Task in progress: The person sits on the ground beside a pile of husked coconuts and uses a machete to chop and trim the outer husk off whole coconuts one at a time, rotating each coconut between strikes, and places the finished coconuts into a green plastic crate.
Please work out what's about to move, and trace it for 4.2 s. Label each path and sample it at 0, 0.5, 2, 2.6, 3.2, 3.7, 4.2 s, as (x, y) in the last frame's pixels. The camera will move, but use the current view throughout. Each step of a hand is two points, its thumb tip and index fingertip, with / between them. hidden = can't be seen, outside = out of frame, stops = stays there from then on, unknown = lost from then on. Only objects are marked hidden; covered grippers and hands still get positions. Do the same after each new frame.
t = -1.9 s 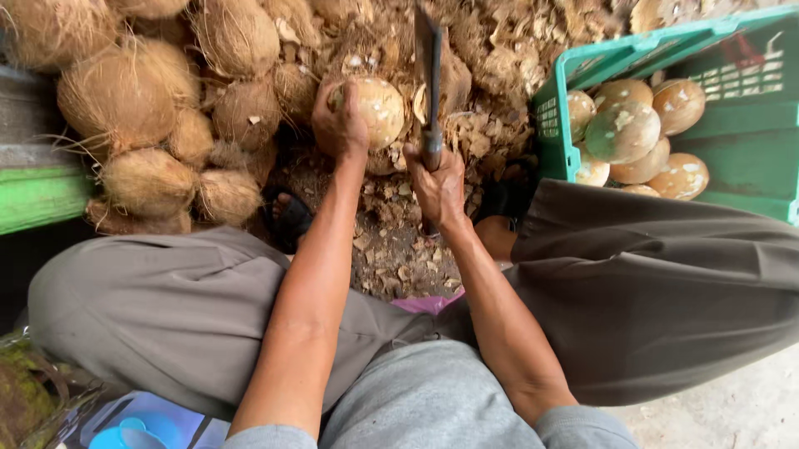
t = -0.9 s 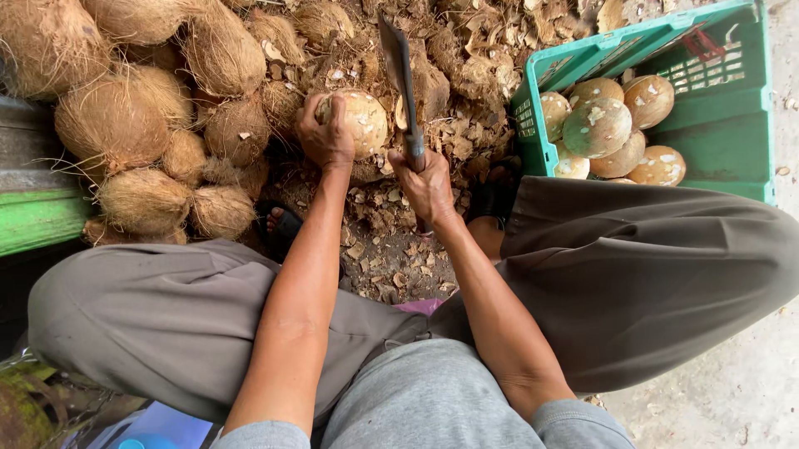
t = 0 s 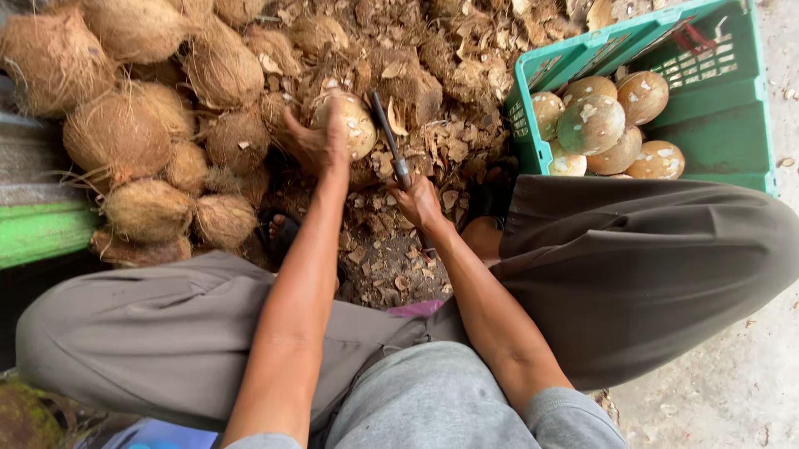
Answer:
dark-bladed machete: (395, 152) (469, 99) (424, 101) (402, 144) (431, 110) (398, 138) (411, 126)
pale dehusked coconut: (342, 126) (324, 138) (350, 128) (346, 131) (352, 129) stops
left hand: (335, 91)/(280, 103) (350, 141)/(309, 106) (332, 88)/(340, 103) (332, 95)/(341, 106) (336, 94)/(345, 105) (335, 96)/(344, 102) (343, 95)/(349, 106)
right hand: (384, 179)/(399, 194) (444, 126)/(452, 142) (402, 148)/(415, 171) (394, 171)/(405, 183) (400, 152)/(409, 172) (387, 166)/(401, 183) (396, 165)/(403, 181)

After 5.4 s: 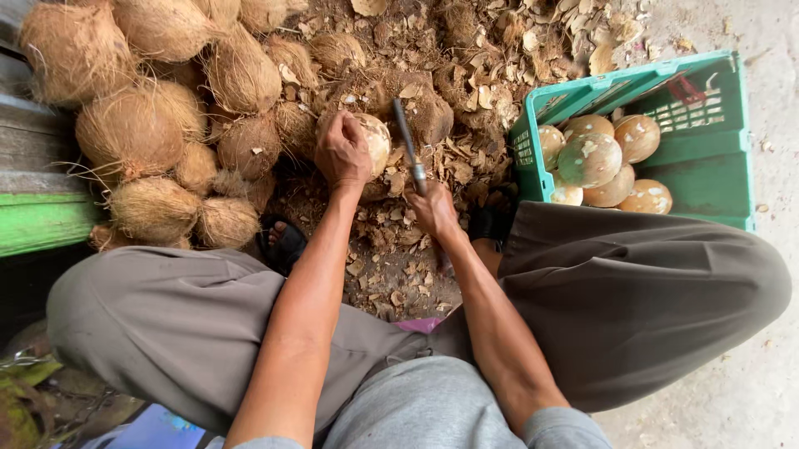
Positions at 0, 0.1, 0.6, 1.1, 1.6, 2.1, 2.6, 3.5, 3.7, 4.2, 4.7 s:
dark-bladed machete: (413, 160) (418, 150) (415, 138) (414, 149) (405, 152) (407, 165) (436, 135) (393, 165) (407, 155) (423, 142) (415, 147)
left hand: (349, 115)/(348, 114) (355, 118)/(359, 130) (353, 115)/(355, 119) (355, 121)/(355, 117) (357, 119)/(355, 119) (359, 123)/(353, 116) (354, 126)/(349, 115) (346, 119)/(338, 121) stops
right hand: (408, 184)/(411, 194) (405, 176)/(414, 190) (398, 178)/(413, 198) (405, 189)/(414, 202) (396, 191)/(413, 203) (399, 199)/(415, 212) (404, 177)/(409, 197) (390, 194)/(400, 210) (396, 189)/(408, 205) (404, 183)/(415, 200) (397, 183)/(408, 202)

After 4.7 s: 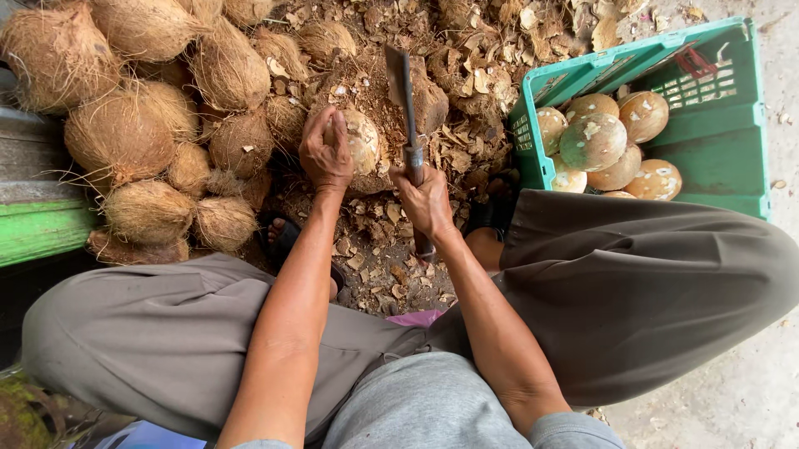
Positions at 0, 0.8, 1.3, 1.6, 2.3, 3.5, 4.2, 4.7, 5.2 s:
dark-bladed machete: (412, 137) (394, 148) (403, 153) (408, 148) (396, 160) (401, 142) (399, 162) (411, 148) (396, 155)
left hand: (337, 113)/(338, 111) (343, 117)/(335, 106) (348, 118)/(343, 110) (344, 117)/(336, 108) (329, 111)/(330, 112) (327, 116)/(328, 114) (325, 109)/(322, 107) (354, 123)/(335, 107) (342, 117)/(338, 118)
right hand: (395, 175)/(408, 194) (387, 190)/(399, 203) (393, 189)/(399, 198) (387, 185)/(396, 197) (390, 190)/(403, 203) (391, 179)/(405, 195) (392, 193)/(396, 205) (396, 172)/(406, 176) (392, 183)/(396, 191)

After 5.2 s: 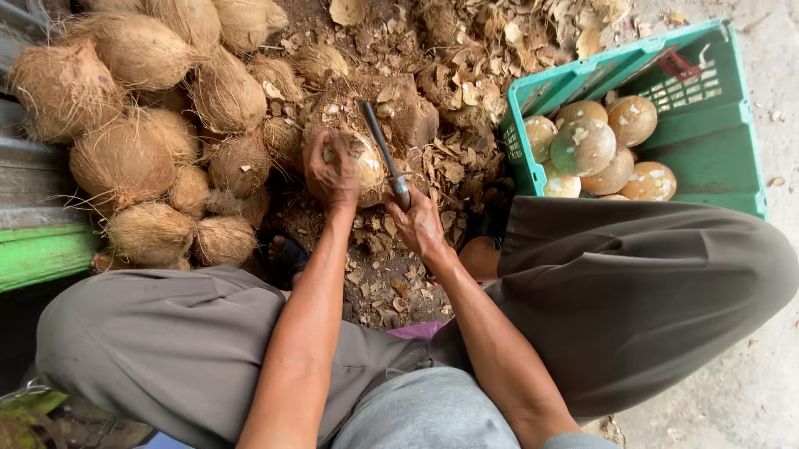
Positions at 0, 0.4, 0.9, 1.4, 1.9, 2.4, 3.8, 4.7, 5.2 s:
dark-bladed machete: (392, 168) (392, 173) (407, 155) (412, 154) (407, 157) (404, 160) (403, 174) (413, 151) (411, 156)
left hand: (338, 134)/(335, 135) (350, 130)/(336, 130) (348, 128)/(344, 128) (345, 131)/(344, 134) (348, 130)/(346, 138) (349, 133)/(346, 140) (342, 128)/(337, 134) (347, 129)/(324, 132) (363, 120)/(345, 123)
right hand: (389, 196)/(393, 203) (395, 197)/(402, 215) (398, 194)/(410, 211) (405, 190)/(414, 204) (400, 189)/(412, 207) (397, 193)/(403, 206) (396, 202)/(407, 214) (402, 184)/(411, 198) (403, 186)/(418, 203)

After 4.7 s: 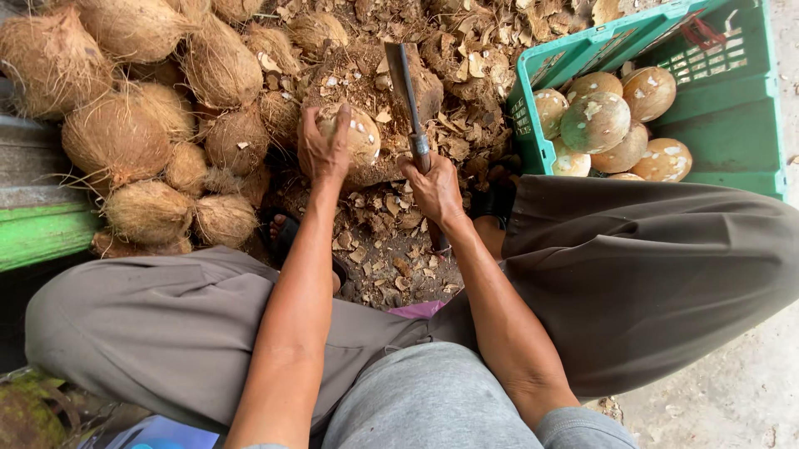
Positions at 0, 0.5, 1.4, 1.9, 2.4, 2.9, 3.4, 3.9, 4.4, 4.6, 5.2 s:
dark-bladed machete: (416, 127) (414, 132) (421, 145) (404, 152) (433, 139) (431, 139) (413, 144) (405, 140) (403, 144) (394, 152) (402, 156)
pale dehusked coconut: (346, 137) (362, 135) (364, 129) (372, 131) (371, 130) (366, 135) (355, 142) stops
left hand: (348, 103)/(325, 107) (364, 94)/(346, 97) (337, 89)/(347, 104) (347, 94)/(349, 112) (344, 88)/(346, 110) (343, 96)/(343, 117) (384, 130)/(341, 109) (340, 107)/(328, 118) (353, 111)/(329, 109) stops
right hand: (404, 161)/(414, 176) (405, 164)/(421, 181) (425, 167)/(427, 182) (420, 174)/(420, 169) (428, 171)/(435, 188) (421, 166)/(431, 183) (401, 174)/(415, 179) (398, 169)/(406, 177) (399, 178)/(401, 191) (393, 183)/(397, 197) (398, 183)/(415, 196)

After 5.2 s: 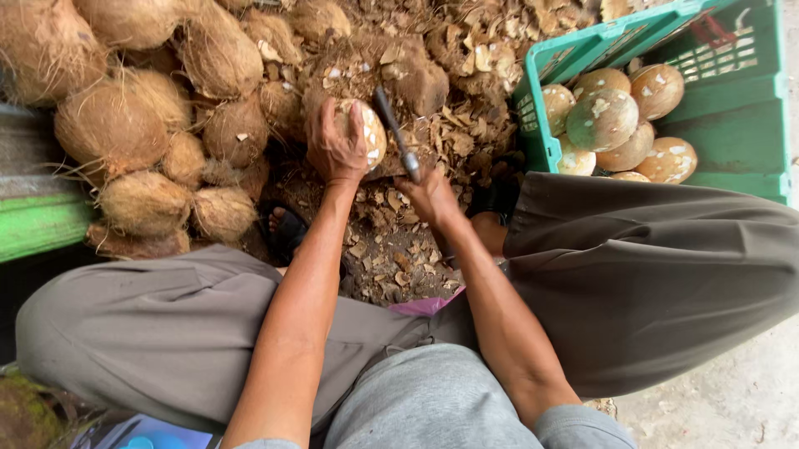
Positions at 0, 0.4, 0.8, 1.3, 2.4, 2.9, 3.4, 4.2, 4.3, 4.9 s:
dark-bladed machete: (403, 150) (400, 146) (422, 117) (422, 115) (395, 142) (433, 112) (403, 137) (426, 122) (396, 144) (406, 138)
left hand: (354, 105)/(336, 99) (354, 104)/(337, 100) (351, 103)/(333, 96) (332, 90)/(323, 98) (343, 105)/(326, 102) (348, 100)/(336, 88) (347, 102)/(338, 94) (347, 105)/(336, 93) stops
right hand: (399, 176)/(416, 190) (391, 178)/(401, 188) (400, 157)/(412, 174) (407, 153)/(422, 170) (394, 175)/(409, 189) (404, 153)/(416, 174) (390, 177)/(405, 180) (394, 164)/(400, 177) (385, 179)/(393, 187) (393, 174)/(408, 182)

